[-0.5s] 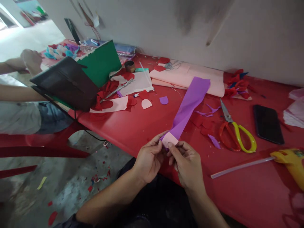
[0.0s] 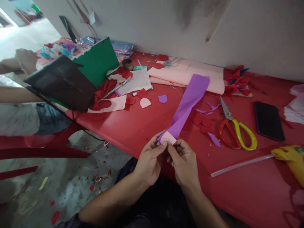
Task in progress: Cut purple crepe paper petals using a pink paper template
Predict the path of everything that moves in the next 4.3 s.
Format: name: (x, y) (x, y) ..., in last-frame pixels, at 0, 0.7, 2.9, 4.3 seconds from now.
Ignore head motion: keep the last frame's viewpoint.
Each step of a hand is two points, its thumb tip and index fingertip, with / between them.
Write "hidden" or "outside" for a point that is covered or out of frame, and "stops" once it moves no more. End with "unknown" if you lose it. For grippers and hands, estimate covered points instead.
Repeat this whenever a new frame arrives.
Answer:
long purple crepe paper strip: (186, 108) (186, 109) (181, 106) (192, 110)
small pink petal template: (168, 139) (162, 137) (148, 132) (174, 121)
scissors with red and yellow handles: (235, 125) (235, 125) (173, 167) hidden
left hand: (168, 141)/(168, 132) (162, 139)/(160, 128) (152, 131)/(149, 130) (178, 124)/(176, 103)
right hand: (167, 142)/(170, 149) (165, 134)/(164, 133) (181, 176)/(176, 164) (217, 129)/(206, 114)

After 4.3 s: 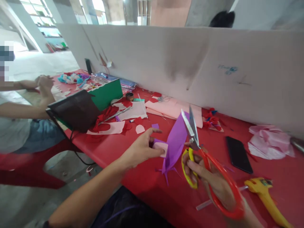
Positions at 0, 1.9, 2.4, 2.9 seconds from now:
small pink petal template: (161, 149) (177, 123) (176, 123) (174, 123)
left hand: (163, 152)/(163, 134) (180, 122)/(179, 124) (180, 123)/(179, 124) (178, 123)/(176, 123)

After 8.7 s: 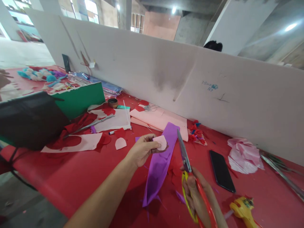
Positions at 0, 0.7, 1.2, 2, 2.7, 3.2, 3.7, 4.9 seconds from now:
small pink petal template: (160, 142) (179, 165) (181, 166) (180, 164) (186, 164) (188, 160) (188, 162) (189, 165)
scissors with red and yellow handles: (191, 176) (191, 160) stops
stack of purple crepe petals: hidden hidden (177, 162) (171, 159) (162, 150) (179, 163) (176, 163) (179, 166)
left hand: (164, 145)/(158, 144) (181, 171)/(180, 166) (182, 163)/(181, 165) (172, 157)/(173, 160) (163, 153)/(167, 150) (179, 163)/(177, 163) (178, 166)/(179, 164) (179, 167)/(178, 165)
right hand: (185, 176)/(181, 170) (181, 167)/(182, 164) (182, 166)/(181, 164) (183, 167)/(184, 169) (189, 167)/(189, 166) (182, 171)/(182, 161) (179, 171)/(182, 167) (182, 170)/(183, 177)

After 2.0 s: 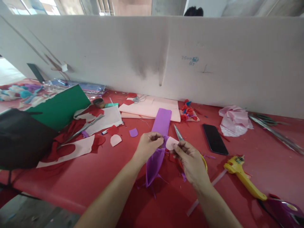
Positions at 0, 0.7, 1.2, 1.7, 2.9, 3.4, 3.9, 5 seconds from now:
small pink petal template: (171, 144) (177, 142) (176, 138) (176, 140) (177, 142) (178, 140) (177, 140) (176, 142)
stack of purple crepe petals: (163, 142) (153, 136) (170, 143) (168, 144) (171, 146) (171, 145) (172, 147) (168, 144)
left hand: (163, 139)/(164, 142) (153, 138)/(156, 134) (171, 143)/(169, 143) (170, 146)/(171, 144) (171, 146)/(170, 145) (169, 144)/(169, 144) (170, 146)/(169, 144) (168, 148)/(171, 143)
right hand: (174, 145)/(176, 147) (179, 144)/(181, 143) (173, 149)/(173, 140) (171, 150)/(173, 146) (173, 148)/(175, 154) (178, 148)/(175, 148) (178, 148)/(175, 149) (174, 149)/(172, 148)

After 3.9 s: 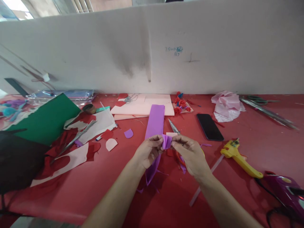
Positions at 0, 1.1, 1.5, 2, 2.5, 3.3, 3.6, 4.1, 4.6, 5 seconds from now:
long purple crepe paper strip: (154, 132) (154, 132) (154, 132) (154, 132) (154, 132) (154, 132) (154, 132) (154, 132) (153, 141) (151, 141)
small pink petal template: (171, 134) (171, 136) (172, 138) (172, 137) (170, 137) (124, 149) stops
larger pink petal template: (111, 144) (111, 144) (111, 144) (111, 144) (112, 143) (112, 141) (112, 140) (161, 149) (160, 152) (156, 158)
stack of purple crepe petals: (167, 142) (164, 140) (129, 124) (130, 133) stops
left hand: (164, 142)/(164, 140) (163, 144)/(165, 138) (130, 125)/(128, 127) (125, 134)/(123, 134) (121, 132)/(121, 129) (106, 146)/(107, 144) (108, 146)/(106, 142) (156, 180)/(143, 158) (147, 174)/(148, 165) (150, 182)/(147, 166)
right hand: (172, 143)/(170, 144) (169, 144)/(166, 143) (170, 140)/(171, 143) (170, 141)/(170, 141) (168, 143)/(170, 133) (158, 154)/(157, 151) (158, 153)/(158, 152) (160, 151)/(160, 150) (159, 153)/(159, 152) (154, 158)/(155, 157)

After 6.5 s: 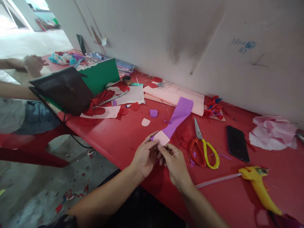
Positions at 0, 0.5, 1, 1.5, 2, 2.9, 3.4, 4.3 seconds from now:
long purple crepe paper strip: (176, 119) (176, 121) (176, 119) (176, 129) (173, 130) (173, 129) (176, 123) (175, 126)
larger pink petal template: (161, 138) (158, 137) (159, 138) (180, 149) (187, 140) (182, 166) (186, 159) (186, 156)
left hand: (160, 141)/(159, 132) (155, 139)/(156, 132) (157, 140)/(156, 131) (158, 142)/(160, 139) (152, 158)/(153, 147) (93, 142)/(100, 138) (158, 140)/(161, 142) (155, 141)/(161, 146)
right hand: (158, 144)/(159, 152) (154, 150)/(155, 151) (162, 142)/(164, 146) (179, 146)/(177, 138) (189, 140)/(185, 132) (180, 166)/(173, 158) (186, 153)/(181, 148) (182, 154)/(174, 143)

